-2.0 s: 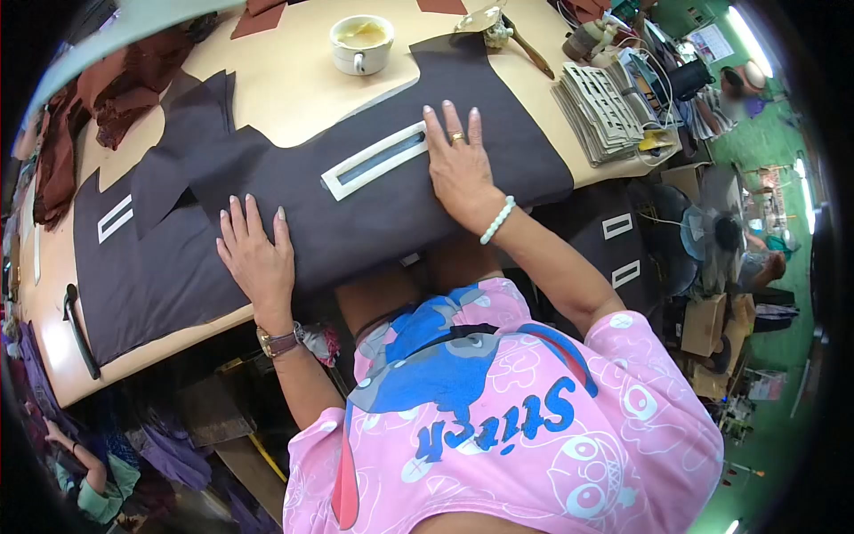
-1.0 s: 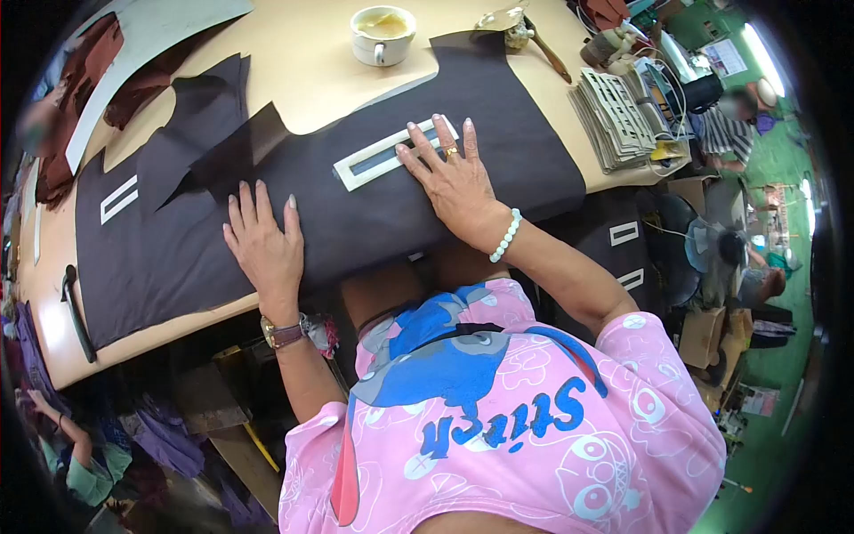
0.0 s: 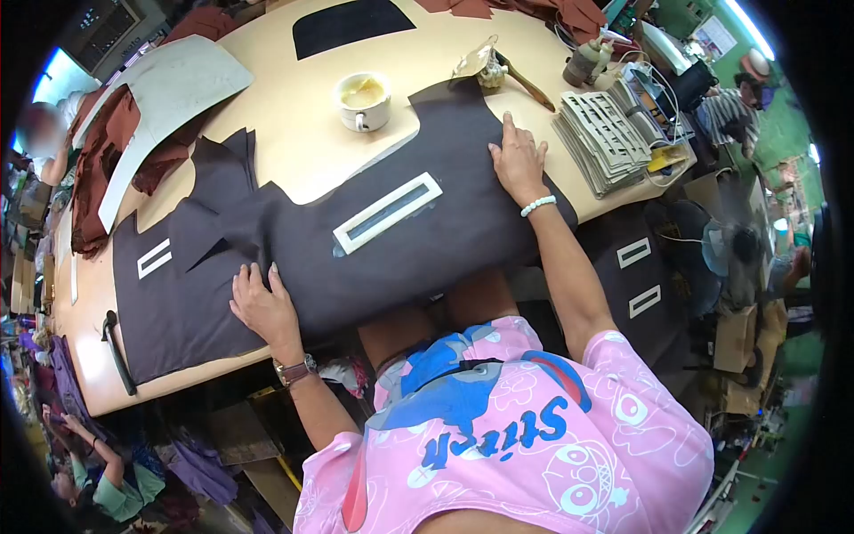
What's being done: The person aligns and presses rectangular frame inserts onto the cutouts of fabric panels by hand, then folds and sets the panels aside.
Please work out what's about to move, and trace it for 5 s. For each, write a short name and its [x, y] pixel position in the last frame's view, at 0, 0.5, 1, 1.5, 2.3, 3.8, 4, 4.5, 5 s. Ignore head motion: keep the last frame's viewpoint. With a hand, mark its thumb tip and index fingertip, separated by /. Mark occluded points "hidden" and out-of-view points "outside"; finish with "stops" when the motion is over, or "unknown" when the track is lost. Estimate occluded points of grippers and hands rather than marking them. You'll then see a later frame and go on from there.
dark fabric panel with white frame: [390, 218] [400, 218] [623, 311] [660, 409] [636, 351] [641, 345] stops
left hand: [271, 266]/[251, 265] [248, 255]/[216, 228] [543, 277]/[552, 240] [619, 400]/[633, 392] [599, 361]/[607, 322] [245, 259]/[232, 242] [242, 249]/[231, 243] [238, 184]/[228, 192] [246, 219]/[232, 215]
right hand: [498, 149]/[508, 118] [479, 141]/[506, 104] [678, 305]/[697, 294] [710, 391]/[727, 384] [682, 309]/[695, 297] [455, 221]/[464, 178] stops

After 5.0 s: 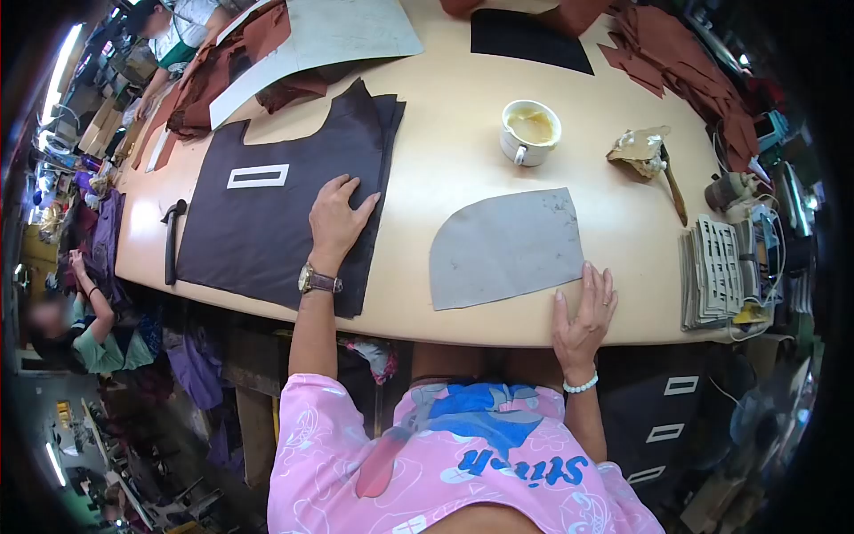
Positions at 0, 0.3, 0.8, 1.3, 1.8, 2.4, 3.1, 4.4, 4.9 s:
dark fabric panel with white frame: [259, 182] [255, 186] [255, 196] [273, 228] [202, 224] [361, 215] [519, 250] [505, 268] [527, 268]
left hand: [368, 192]/[354, 180] [359, 189]/[355, 182] [304, 171]/[319, 173] [269, 182]/[282, 173] [142, 165]/[161, 148] [415, 238]/[415, 225] [219, 209]/[213, 208] [502, 211]/[494, 190] [549, 203]/[540, 194]
right hand: [562, 295]/[588, 264] [561, 295]/[589, 264] [561, 294]/[588, 264] [350, 236]/[351, 174] [294, 214]/[319, 153] [509, 196]/[533, 151] [637, 253]/[659, 225] [635, 235]/[658, 188] [654, 234]/[672, 187]

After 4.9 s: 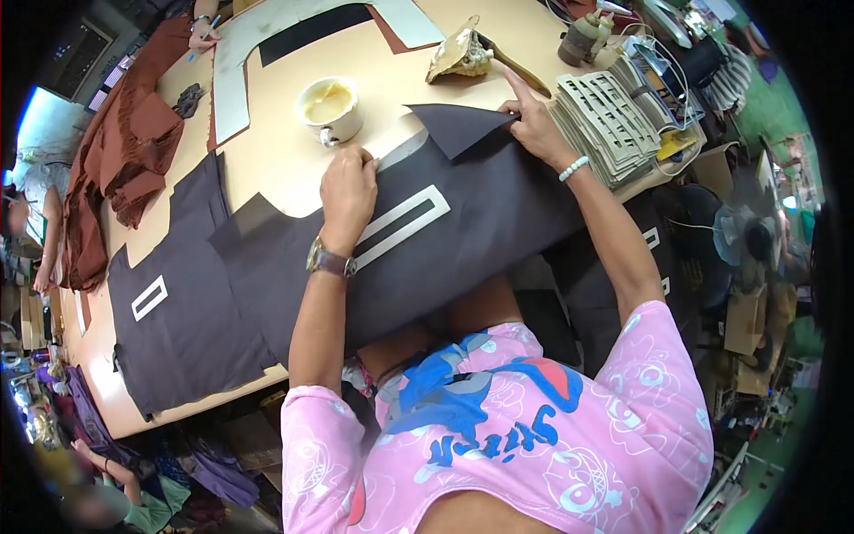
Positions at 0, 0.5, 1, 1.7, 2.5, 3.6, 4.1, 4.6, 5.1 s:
dark fabric panel with white frame: [398, 232] [395, 214] [389, 218] stops
left hand: [378, 162]/[366, 159] [375, 278]/[341, 239] [383, 284]/[338, 240] [387, 286]/[336, 241] [388, 286]/[340, 243] [376, 300]/[316, 263] stops
right hand: [513, 124]/[505, 68] [473, 89]/[486, 42] [310, 144]/[332, 96] [379, 98]/[359, 101] [462, 190]/[425, 168] [435, 204]/[407, 175] [390, 246]/[358, 217] [382, 265]/[340, 253] [303, 142]/[340, 102]

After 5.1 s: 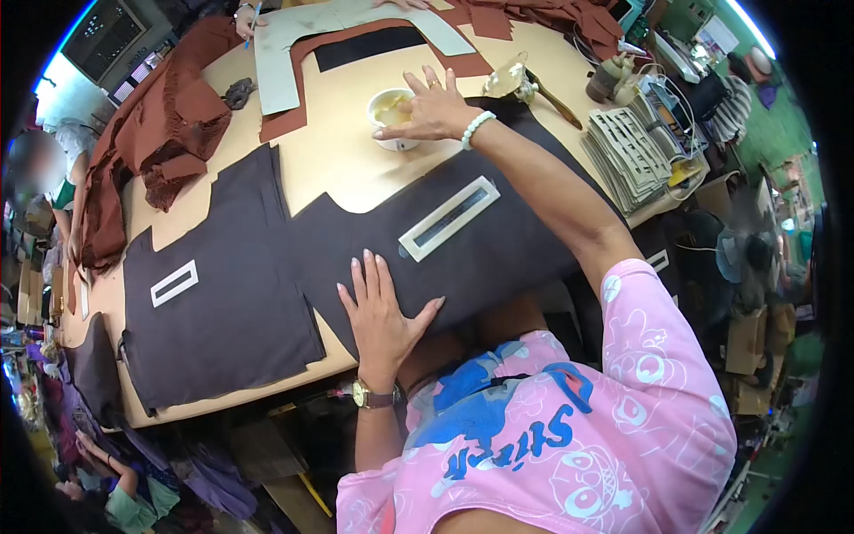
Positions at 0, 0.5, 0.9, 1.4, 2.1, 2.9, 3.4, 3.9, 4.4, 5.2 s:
dark fabric panel with white frame: [450, 222] [450, 222] [450, 222] [450, 222] [450, 222] [450, 222] [450, 222] [450, 222] [450, 222] [469, 196]
right hand: [379, 141]/[407, 113] [452, 121]/[427, 116] [514, 206]/[477, 193] [496, 225]/[493, 193] [502, 212]/[480, 183] [446, 265]/[422, 232] [455, 266]/[414, 254] [454, 250]/[440, 218] [496, 202]/[469, 194] [560, 120]/[580, 93]

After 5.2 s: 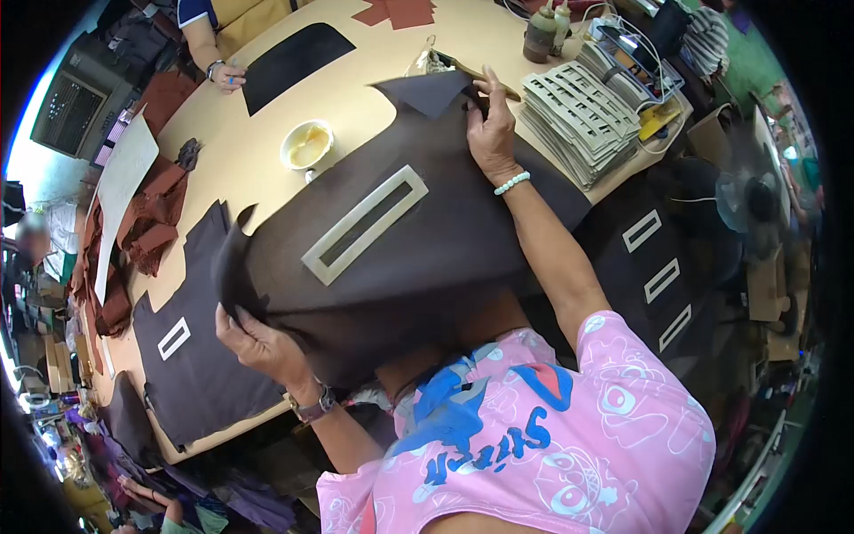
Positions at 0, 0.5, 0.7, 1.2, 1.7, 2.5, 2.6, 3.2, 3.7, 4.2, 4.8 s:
dark fabric panel with white frame: [367, 227] [523, 296] [622, 329] [658, 286] [633, 248] [644, 237] stops
left hand: [238, 312]/[222, 301] [411, 362]/[411, 316] [540, 356]/[568, 319] [604, 339]/[622, 306] [589, 286]/[593, 251] [550, 290]/[558, 252] [486, 189]/[477, 153] [415, 92]/[417, 81] [413, 91]/[416, 81] [415, 91]/[422, 64] [412, 89]/[425, 68]
right hand: [473, 104]/[485, 66] [653, 241]/[688, 226] [714, 326]/[742, 314] [719, 286]/[734, 272] [687, 196]/[698, 181] [559, 136]/[562, 102] [490, 99]/[482, 69] [445, 86]/[440, 69] [464, 108]/[448, 84] [464, 52]/[432, 59] [474, 69]/[433, 78]

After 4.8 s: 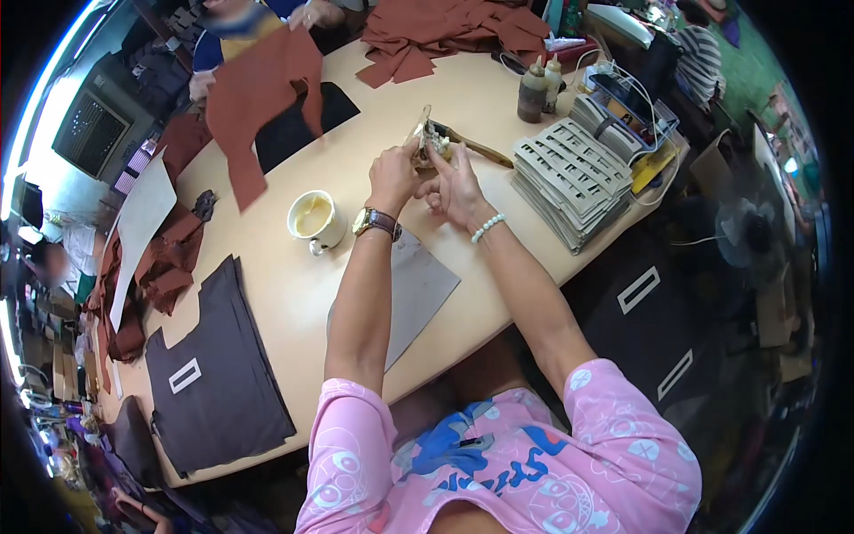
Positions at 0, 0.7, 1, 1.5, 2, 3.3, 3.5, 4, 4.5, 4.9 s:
dark fabric panel with white frame: [187, 379] [187, 379] [187, 379] [187, 379] [187, 379] [255, 349] [307, 345] [395, 340] [398, 338] [384, 314]
left hand: [407, 162]/[419, 140] [423, 164]/[418, 148] [421, 158]/[418, 145] [431, 164]/[415, 142] [256, 350]/[232, 339] [335, 380]/[327, 364] [414, 394]/[401, 372] [335, 336]/[312, 315] [369, 284]/[362, 284] [326, 325]/[307, 315]
right hand: [464, 141]/[428, 148] [496, 138]/[447, 139] [440, 127]/[433, 166] [448, 154]/[438, 157] [449, 286]/[453, 235] [327, 357]/[338, 282] [367, 313]/[375, 253] [490, 275]/[496, 213] [485, 274]/[499, 216] [457, 222]/[452, 166]

